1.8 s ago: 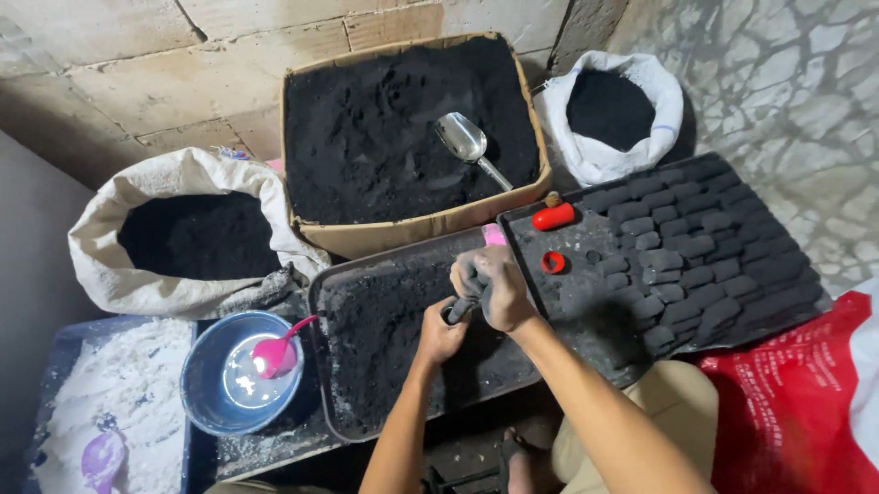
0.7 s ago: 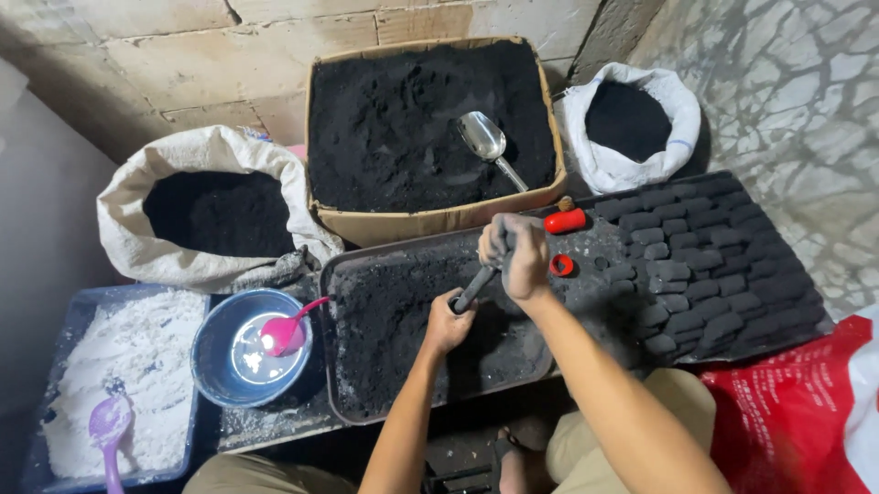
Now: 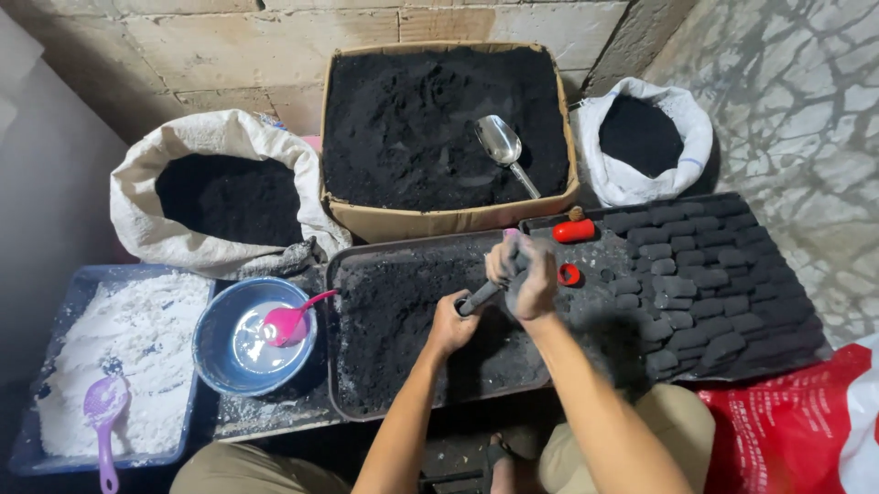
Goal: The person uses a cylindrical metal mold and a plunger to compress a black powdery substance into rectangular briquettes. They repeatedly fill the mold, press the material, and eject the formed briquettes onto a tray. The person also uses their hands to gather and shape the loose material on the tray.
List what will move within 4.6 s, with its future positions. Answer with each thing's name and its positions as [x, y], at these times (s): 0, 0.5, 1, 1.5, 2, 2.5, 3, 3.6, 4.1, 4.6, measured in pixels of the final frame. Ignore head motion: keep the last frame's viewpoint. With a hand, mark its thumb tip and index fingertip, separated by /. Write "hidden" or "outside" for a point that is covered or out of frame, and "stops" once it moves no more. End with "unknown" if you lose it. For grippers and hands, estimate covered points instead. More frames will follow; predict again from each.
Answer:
dark gray plunger rod: [493, 285] [473, 286] [471, 284] [487, 280] [490, 277] [489, 279] [471, 278] stops
right hand: [525, 234]/[515, 273] [468, 231]/[478, 276] [468, 232]/[476, 276] [522, 221]/[506, 261] [533, 218]/[511, 257] [523, 229]/[500, 267] [492, 230]/[469, 258] [490, 216]/[490, 260] [487, 227]/[489, 262] [482, 226]/[473, 266]

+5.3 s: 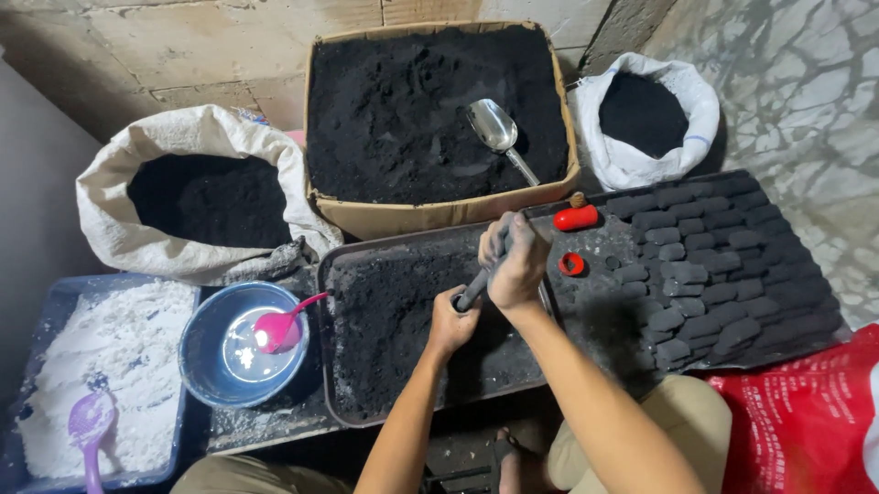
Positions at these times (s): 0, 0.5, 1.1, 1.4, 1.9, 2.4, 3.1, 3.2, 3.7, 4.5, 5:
dark gray plunger rod: [485, 274] [475, 283] [479, 280] [464, 281] [466, 276] [468, 275] [477, 270] [480, 272] [500, 282] [472, 271] [463, 272]
right hand: [516, 210]/[499, 255] [466, 245]/[474, 272] [487, 227]/[489, 263] [452, 244]/[462, 275] [463, 211]/[479, 252] [450, 232]/[485, 255] [485, 212]/[496, 244] [497, 205]/[496, 249] [534, 221]/[532, 265] [482, 210]/[486, 250] [463, 212]/[473, 256]

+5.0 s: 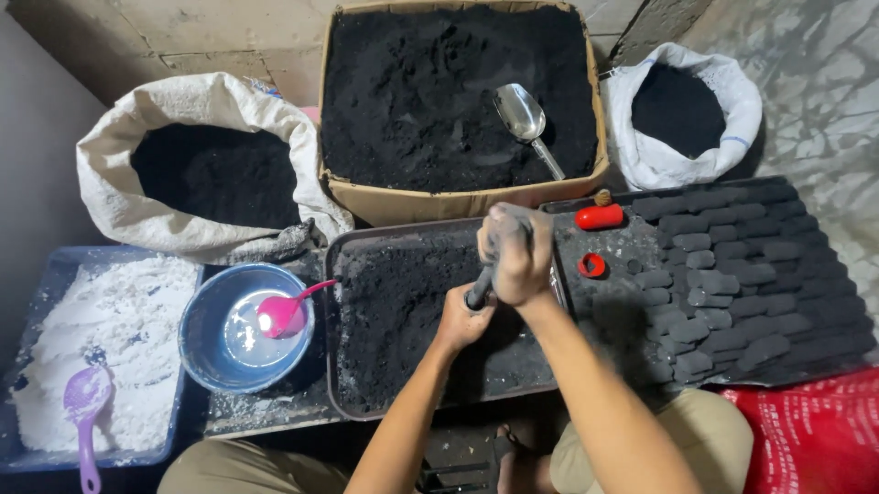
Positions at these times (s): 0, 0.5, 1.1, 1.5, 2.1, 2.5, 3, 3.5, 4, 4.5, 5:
dark gray plunger rod: [489, 270] [509, 279] [500, 268] [500, 269] [510, 274] [520, 277] [489, 268] [476, 271] [491, 273] [496, 279] [457, 280]
right hand: [493, 204]/[500, 253] [511, 235]/[541, 271] [533, 196]/[520, 248] [515, 202]/[521, 248] [543, 208]/[522, 255] [571, 216]/[558, 266] [507, 196]/[499, 248] [488, 204]/[481, 255] [507, 217]/[530, 255] [529, 228]/[541, 263] [421, 266]/[465, 297]

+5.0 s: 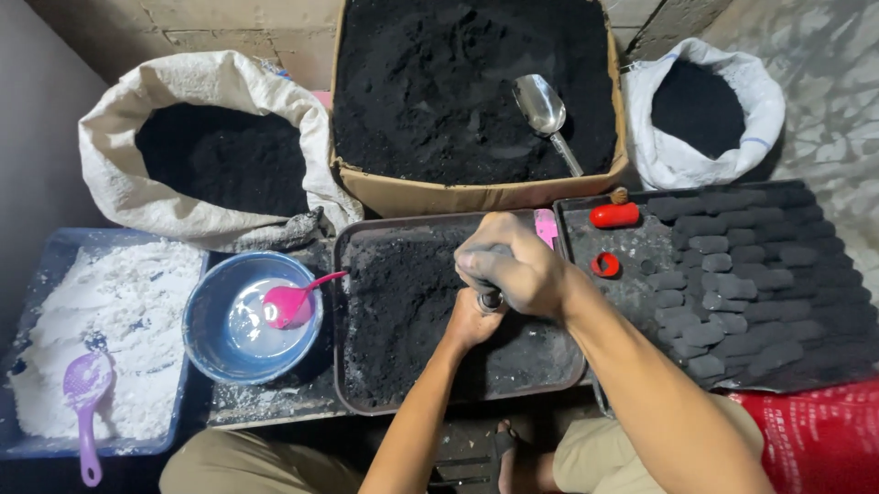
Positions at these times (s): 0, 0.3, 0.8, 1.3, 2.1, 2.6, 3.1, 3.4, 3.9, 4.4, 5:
dark gray plunger rod: [489, 279] [508, 269] [515, 269] [525, 274] [522, 284] [509, 284] [509, 276] [511, 274] [527, 268] [513, 278] [509, 281]
right hand: [453, 263]/[496, 297] [509, 224]/[533, 265] [527, 221]/[549, 258] [563, 228]/[576, 262] [546, 233]/[551, 283] [515, 240]/[523, 288] [529, 204]/[516, 257] [511, 223]/[536, 262] [555, 200]/[556, 246] [509, 223]/[526, 269] [488, 231]/[513, 277]

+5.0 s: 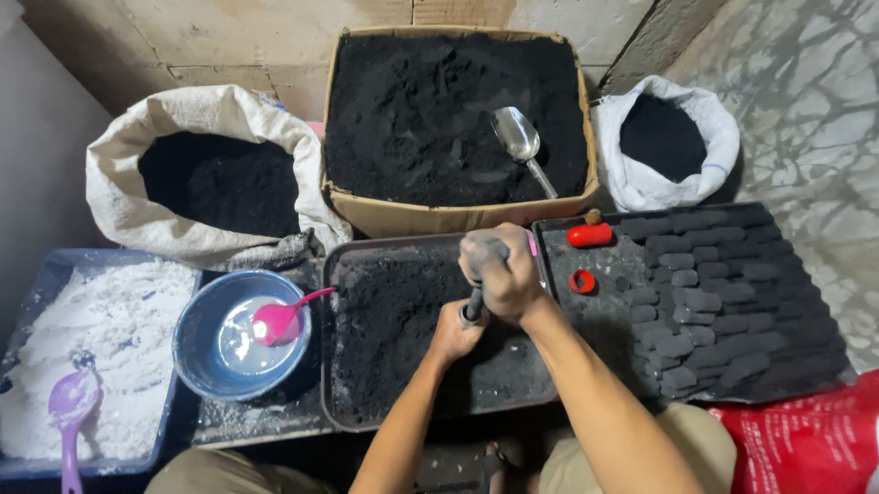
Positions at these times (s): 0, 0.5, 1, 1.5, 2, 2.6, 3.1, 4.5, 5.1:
cylindrical metal mold: [470, 316] [470, 315] [470, 316] [469, 314] [465, 324] [470, 323] [446, 326] [419, 316] [418, 317]
dark gray plunger rod: [479, 288] [495, 288] [494, 287] [493, 292] [510, 293] [525, 308] [516, 372] [466, 359] [466, 355]
left hand: [485, 313]/[477, 325] [484, 313]/[478, 323] [485, 315]/[475, 325] [486, 313]/[477, 323] [480, 335]/[468, 311] [494, 314]/[494, 322] [465, 313]/[455, 333] [428, 293]/[431, 309] [429, 294]/[430, 311]
right hand: [460, 243]/[483, 285] [498, 229]/[517, 267] [507, 220]/[518, 260] [514, 227]/[510, 273] [520, 229]/[524, 268] [556, 287]/[562, 285] [564, 414]/[554, 361] [473, 376]/[479, 361] [472, 372]/[476, 361]

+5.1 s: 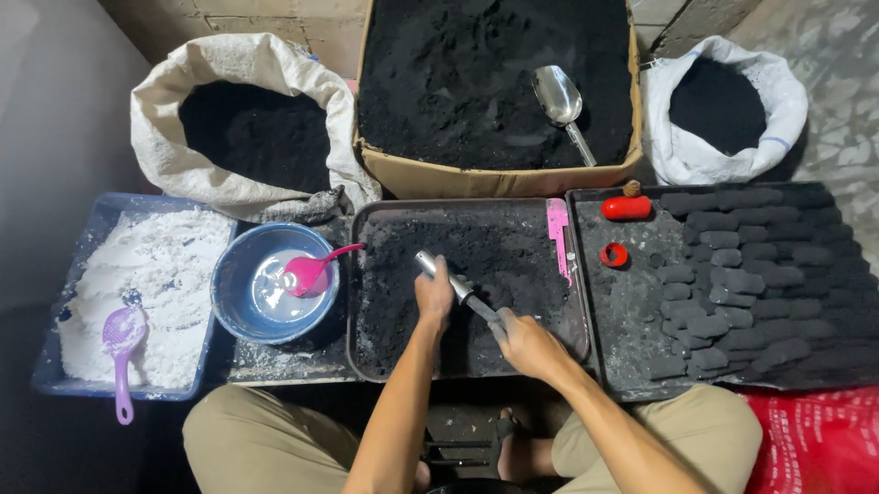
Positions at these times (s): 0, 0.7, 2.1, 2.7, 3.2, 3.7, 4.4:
cylindrical metal mold: [444, 276] [441, 275] [439, 275] [441, 275] [439, 276] [450, 276] [477, 262]
dark gray plunger rod: [489, 316] [484, 312] [477, 311] [476, 310] [470, 310] [478, 309] [505, 297]
left hand: [456, 253]/[455, 272] [452, 252]/[456, 270] [444, 254]/[447, 270] [446, 254]/[447, 271] [448, 255]/[449, 272] [456, 256]/[454, 275] [429, 251]/[393, 229]
right hand: [494, 332]/[498, 322] [487, 326]/[493, 313] [476, 323]/[480, 309] [474, 323]/[477, 309] [462, 315]/[475, 302] [461, 319]/[481, 295] [487, 294]/[501, 285]

